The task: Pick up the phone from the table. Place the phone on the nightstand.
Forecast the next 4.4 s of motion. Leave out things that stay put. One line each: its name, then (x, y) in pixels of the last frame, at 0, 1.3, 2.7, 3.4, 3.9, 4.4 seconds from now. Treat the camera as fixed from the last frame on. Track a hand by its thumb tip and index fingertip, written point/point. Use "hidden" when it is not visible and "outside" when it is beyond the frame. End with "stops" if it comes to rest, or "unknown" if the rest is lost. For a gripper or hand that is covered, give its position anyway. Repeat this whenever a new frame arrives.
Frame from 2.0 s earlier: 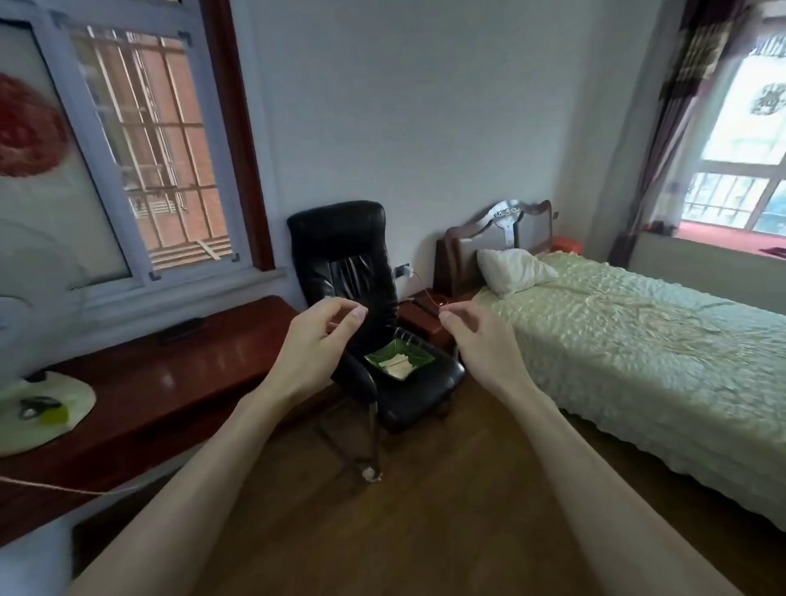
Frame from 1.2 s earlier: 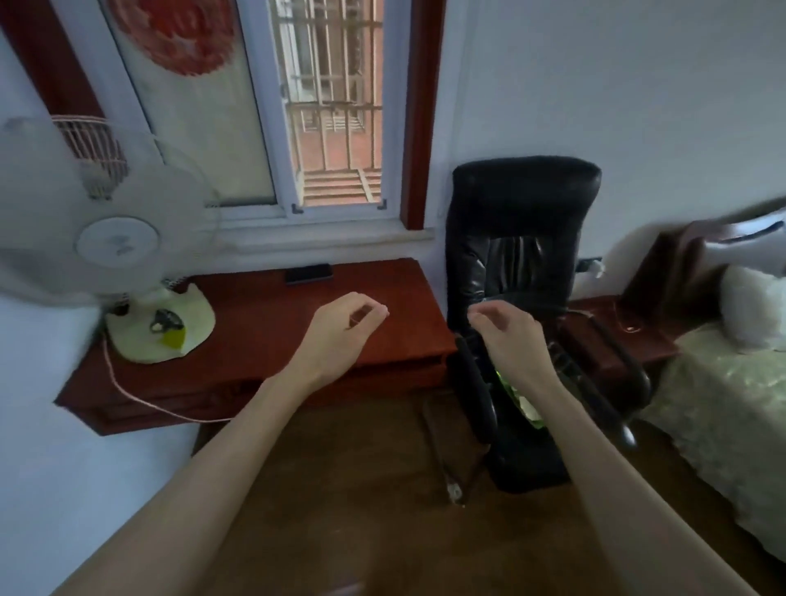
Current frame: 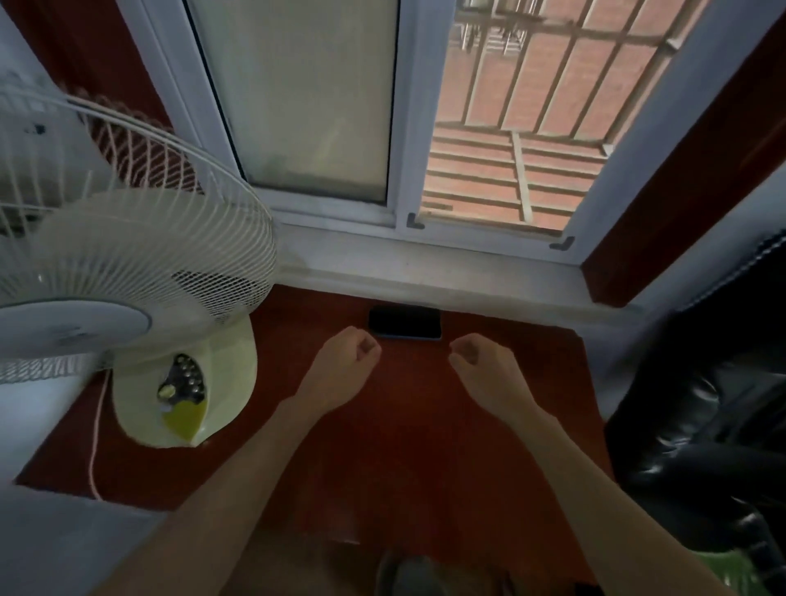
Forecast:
black smartphone in a blue case: (405, 322) (408, 330) (469, 422) outside hidden hidden
left hand: (378, 346)/(379, 350) (385, 355)/(376, 315) (472, 413)/(437, 438) outside unknown
right hand: (451, 352)/(449, 343) (438, 340)/(445, 337) (485, 409)/(456, 412) outside unknown

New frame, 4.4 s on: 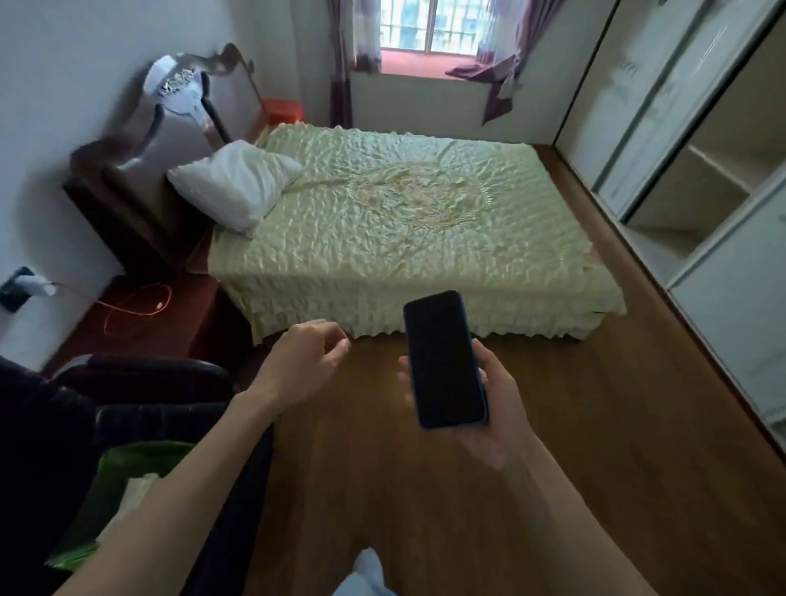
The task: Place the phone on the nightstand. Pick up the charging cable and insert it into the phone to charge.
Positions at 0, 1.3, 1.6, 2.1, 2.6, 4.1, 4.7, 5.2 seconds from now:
black smartphone in a blue case: (445, 359) (235, 180) (185, 183) (157, 241) (165, 323) (153, 345) stops
left hand: (347, 340)/(347, 349) (173, 191)/(176, 198) (120, 194)/(126, 203) (123, 240)/(130, 248) (144, 319)/(154, 318) (156, 338)/(155, 346) (93, 277)/(104, 281) (70, 201)/(73, 203)
right hand: (467, 342)/(418, 348) (232, 153)/(218, 176) (177, 156)/(170, 180) (134, 214)/(142, 237) (144, 302)/(156, 319) (142, 321)/(155, 327) (106, 250)/(109, 259) (104, 169)/(103, 179)

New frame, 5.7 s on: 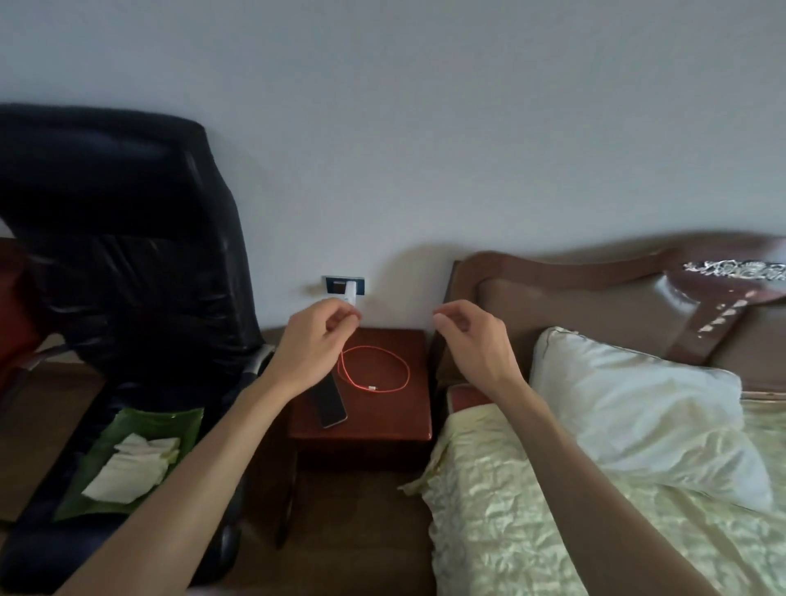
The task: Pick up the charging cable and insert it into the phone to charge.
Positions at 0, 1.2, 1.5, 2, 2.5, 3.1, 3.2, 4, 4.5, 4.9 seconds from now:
black smartphone in a blue case: (328, 401) (328, 401) (328, 401) (328, 401) (328, 401) (326, 394) (327, 395) (331, 332) (340, 254) (361, 212)
orange-red charging cable: (372, 365) (372, 365) (372, 365) (372, 365) (372, 365) (368, 360) (368, 360) (379, 343) (377, 306) (389, 296)
left hand: (354, 318)/(363, 319) (313, 321)/(320, 324) (315, 315)/(318, 321) (320, 348)/(318, 352) (343, 384)/(312, 387) (345, 398)/(313, 391) (346, 397)/(310, 393) (341, 315)/(336, 329) (344, 239)/(351, 253) (360, 197)/(377, 210)
right hand: (439, 316)/(434, 315) (391, 321)/(385, 323) (377, 313)/(372, 317) (365, 341)/(363, 347) (371, 377)/(368, 378) (373, 382)/(371, 384) (374, 382)/(372, 384) (385, 302)/(380, 302) (391, 260)/(393, 261) (402, 222)/(387, 235)

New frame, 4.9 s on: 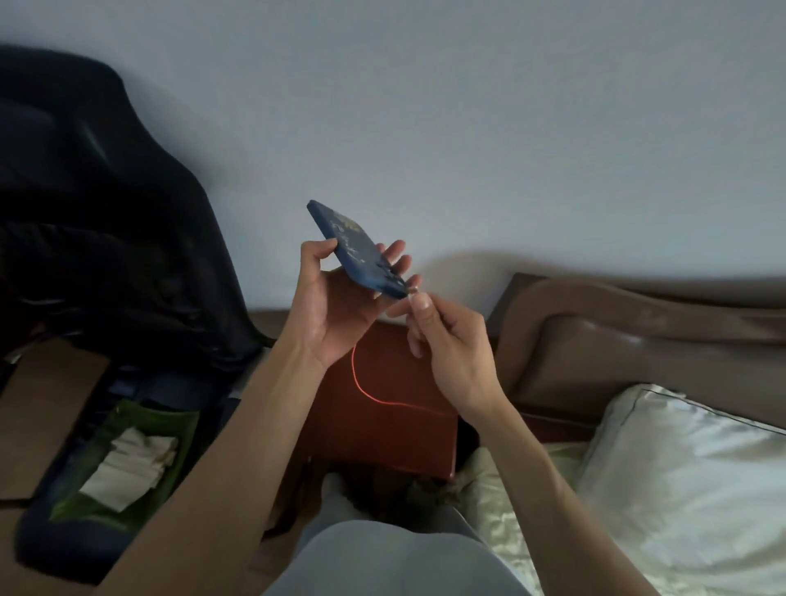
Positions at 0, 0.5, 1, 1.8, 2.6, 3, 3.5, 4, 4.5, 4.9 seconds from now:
black smartphone in a blue case: (359, 251) (389, 244) (389, 252) (388, 253) (393, 249) (393, 241) (402, 251) (403, 247) (406, 255) (398, 242)
orange-red charging cable: (391, 403) (397, 410) (398, 400) (406, 409) (429, 407) (414, 401) (416, 398) (417, 393) (412, 394) (423, 392)
left hand: (349, 239)/(388, 243) (392, 228)/(413, 246) (418, 232)/(409, 254) (429, 239)/(384, 259) (434, 244)/(379, 254) (432, 224)/(386, 250) (429, 224)/(412, 249) (431, 217)/(420, 243) (425, 219)/(424, 249) (434, 265)/(384, 229)
right hand: (423, 291)/(393, 312) (428, 302)/(412, 335) (430, 303)/(418, 301) (438, 307)/(424, 311) (432, 313)/(419, 322) (436, 296)/(416, 305) (448, 288)/(428, 291) (448, 274)/(438, 271) (442, 266)/(435, 269) (489, 240)/(464, 258)

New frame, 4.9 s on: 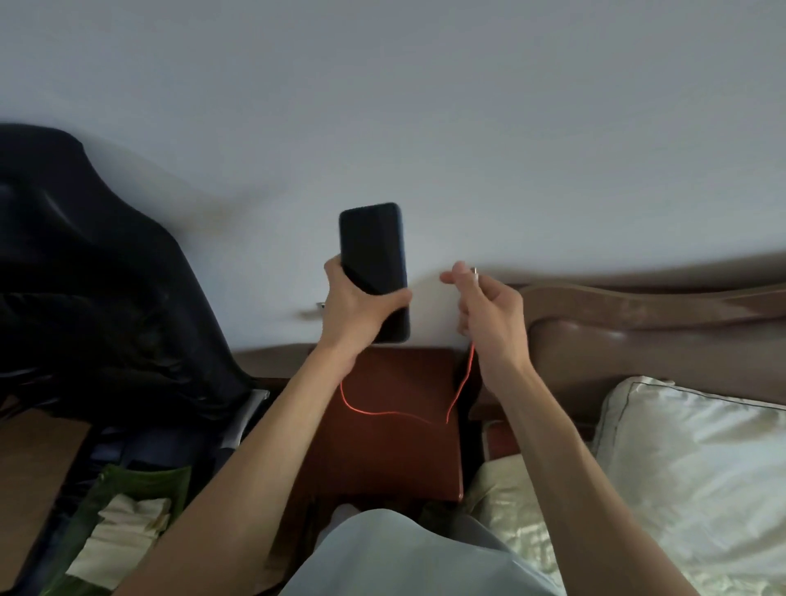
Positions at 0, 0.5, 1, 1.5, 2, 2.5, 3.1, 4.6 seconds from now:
black smartphone in a blue case: (375, 270) (414, 303) (380, 298) (383, 285) (373, 290) (373, 281) (393, 326) (412, 400)
orange-red charging cable: (418, 417) (423, 412) (433, 447) (446, 430) (445, 435) (438, 434) (423, 440) (359, 415)
left hand: (412, 289)/(359, 260) (392, 336)/(401, 257) (350, 253)/(391, 259) (349, 257)/(398, 267) (353, 256)/(393, 259) (374, 248)/(393, 251) (406, 299)/(418, 315) (410, 395)/(413, 395)
right hand: (461, 260)/(440, 279) (448, 274)/(489, 305) (425, 280)/(431, 317) (422, 294)/(412, 319) (413, 307)/(427, 343) (401, 341)/(397, 357) (392, 358)/(404, 338) (401, 427)/(432, 404)

